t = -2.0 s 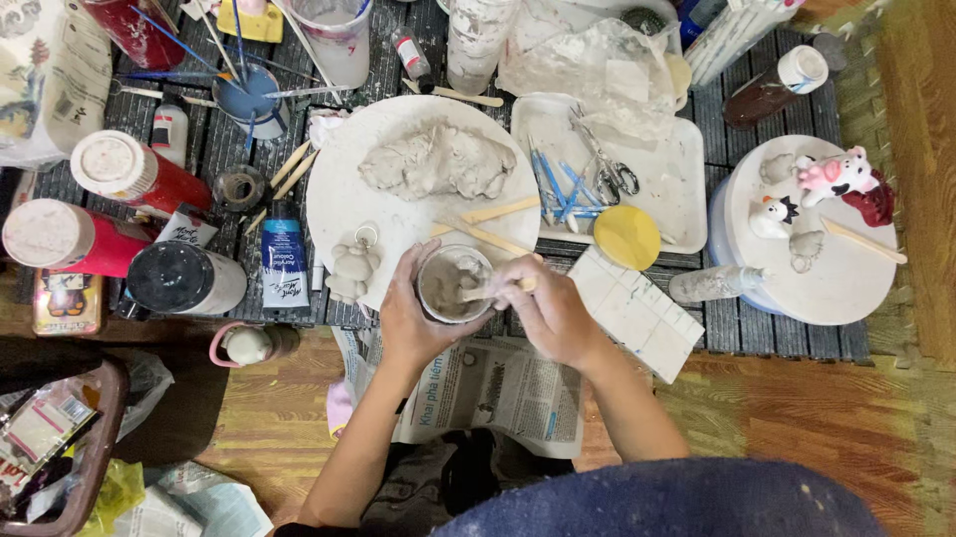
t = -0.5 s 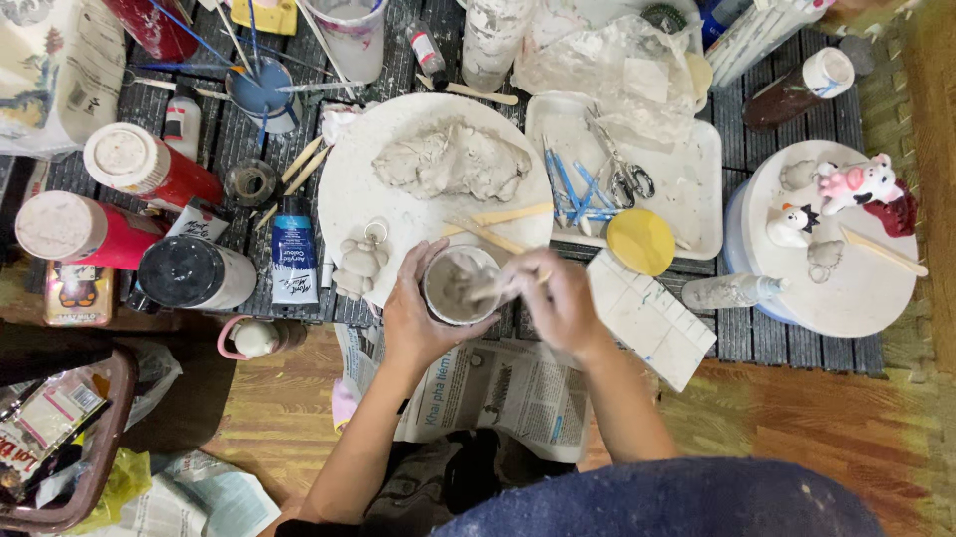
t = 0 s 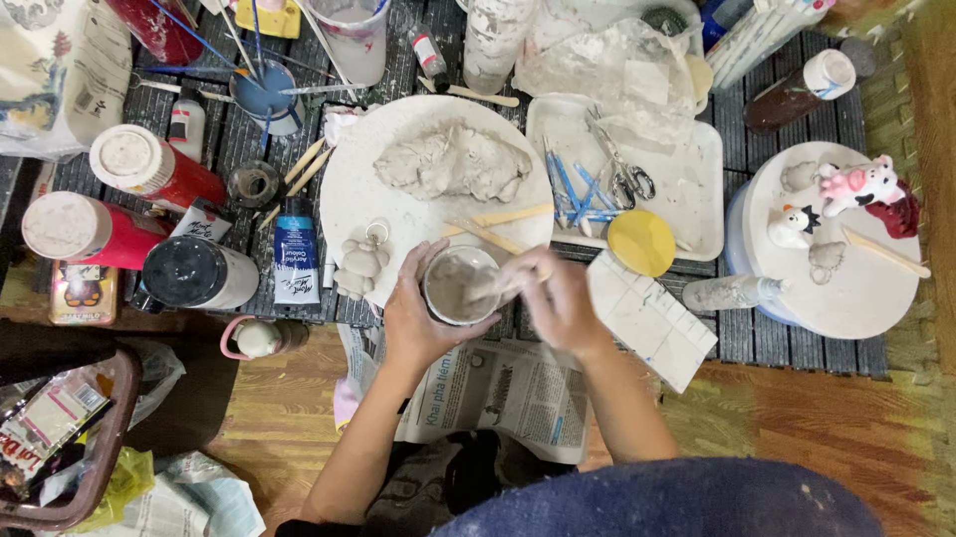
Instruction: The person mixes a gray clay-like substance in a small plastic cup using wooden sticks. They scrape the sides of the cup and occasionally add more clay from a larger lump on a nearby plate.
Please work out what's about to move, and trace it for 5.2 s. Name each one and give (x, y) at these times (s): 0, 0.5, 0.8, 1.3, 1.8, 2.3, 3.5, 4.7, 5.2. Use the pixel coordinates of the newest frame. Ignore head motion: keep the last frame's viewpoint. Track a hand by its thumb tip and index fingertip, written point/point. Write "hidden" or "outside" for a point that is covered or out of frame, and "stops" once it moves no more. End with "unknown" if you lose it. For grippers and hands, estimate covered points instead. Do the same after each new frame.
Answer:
clay-coated wooden stick: (503, 285) (497, 281) (497, 287) (493, 285) (494, 289) (488, 275) (504, 271) (507, 260) (496, 254)
right hand: (515, 268)/(504, 275) (501, 278)/(504, 271) (498, 269)/(496, 277) (498, 270)/(491, 269) (503, 277)/(499, 277) (500, 268)/(490, 268) (523, 248)/(516, 257) (532, 235)/(533, 233) (510, 243)/(499, 243)

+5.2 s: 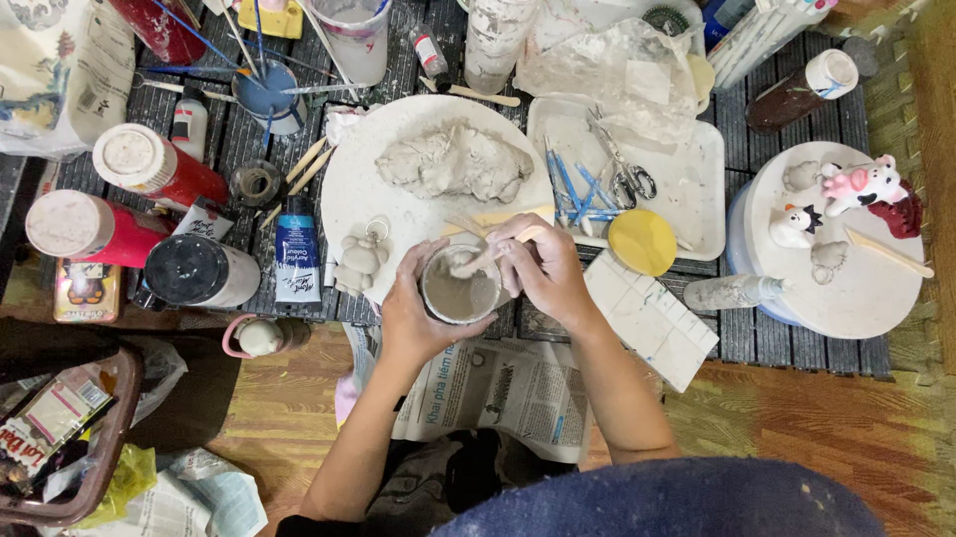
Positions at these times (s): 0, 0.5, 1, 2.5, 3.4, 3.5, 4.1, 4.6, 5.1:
clay-coated wooden stick: (496, 254) (499, 252) (511, 269) (526, 288) (528, 264) (538, 268) (547, 277) (550, 282) (531, 273)
right hand: (510, 242)/(498, 242) (507, 242)/(501, 236) (533, 267)/(527, 263) (538, 286)/(536, 286) (573, 247)/(557, 252) (585, 251)/(572, 258) (595, 274)/(583, 276) (603, 279)/(589, 283) (600, 259)/(574, 273)

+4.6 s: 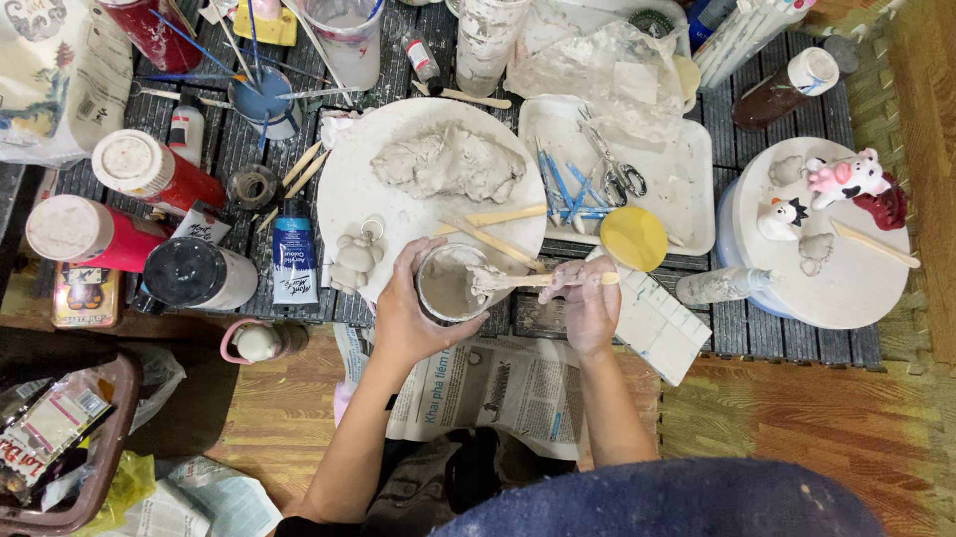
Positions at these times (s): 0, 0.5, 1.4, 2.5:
clay-coated wooden stick: (544, 280) (525, 271) (514, 290) (513, 294)
right hand: (595, 276)/(582, 280) (592, 256)/(566, 270) (527, 308)/(541, 300) (531, 320)/(540, 309)

